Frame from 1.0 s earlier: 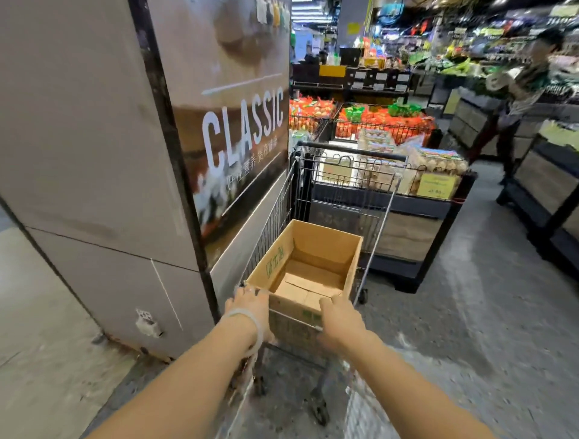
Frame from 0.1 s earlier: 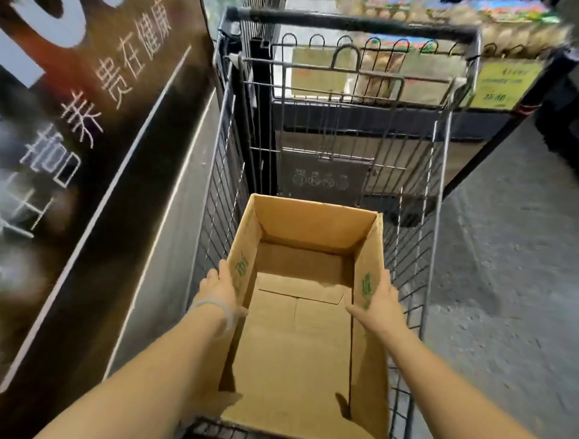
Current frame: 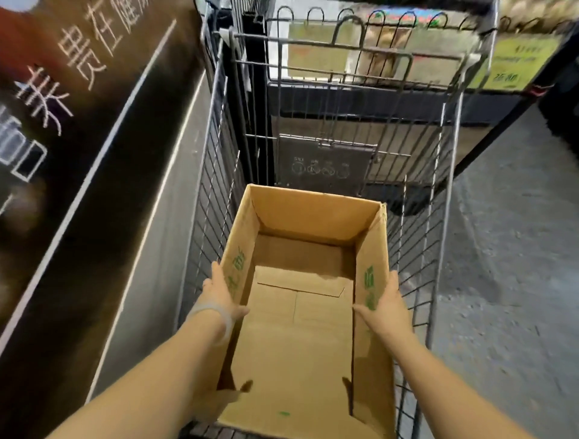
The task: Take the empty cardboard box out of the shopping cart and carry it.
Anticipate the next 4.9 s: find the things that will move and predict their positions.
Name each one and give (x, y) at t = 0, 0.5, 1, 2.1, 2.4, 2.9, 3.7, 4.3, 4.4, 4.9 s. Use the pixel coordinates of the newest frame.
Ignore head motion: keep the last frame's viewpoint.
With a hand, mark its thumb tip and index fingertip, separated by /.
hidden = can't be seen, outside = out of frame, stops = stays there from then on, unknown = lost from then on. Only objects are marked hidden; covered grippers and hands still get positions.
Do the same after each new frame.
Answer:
empty brown cardboard box: (300, 312) (299, 308) (352, 262) hidden hidden hidden hidden hidden hidden hidden
left hand: (247, 308)/(210, 259) (222, 290)/(216, 237) (169, 186)/(164, 40) unknown
right hand: (348, 303)/(384, 269) (389, 297)/(409, 248) outside unknown

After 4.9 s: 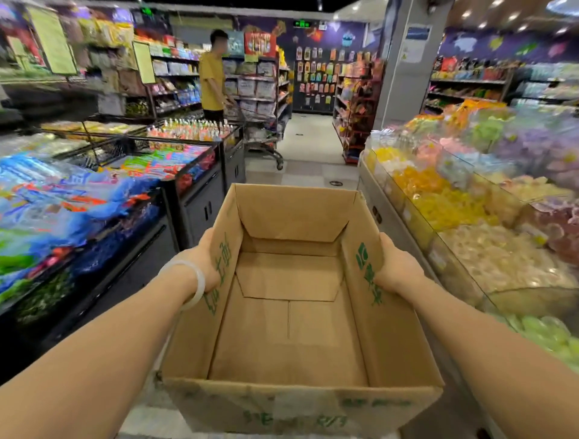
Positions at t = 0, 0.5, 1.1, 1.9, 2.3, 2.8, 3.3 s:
empty brown cardboard box: (297, 306) (286, 203) (294, 163) (310, 145) (319, 139) (330, 140) (343, 153)
left hand: (210, 273)/(213, 223) (241, 179)/(246, 156) (265, 149)/(266, 135) (294, 136)/(296, 128) (304, 131)/(306, 124) (318, 136)/(320, 130) (331, 151)/(332, 148)
right hand: (372, 269)/(381, 227) (333, 192)/(342, 169) (324, 156)/(329, 144) (330, 143)/(335, 138) (337, 137)/(341, 133) (344, 140)/(350, 136) (357, 155)/(361, 153)

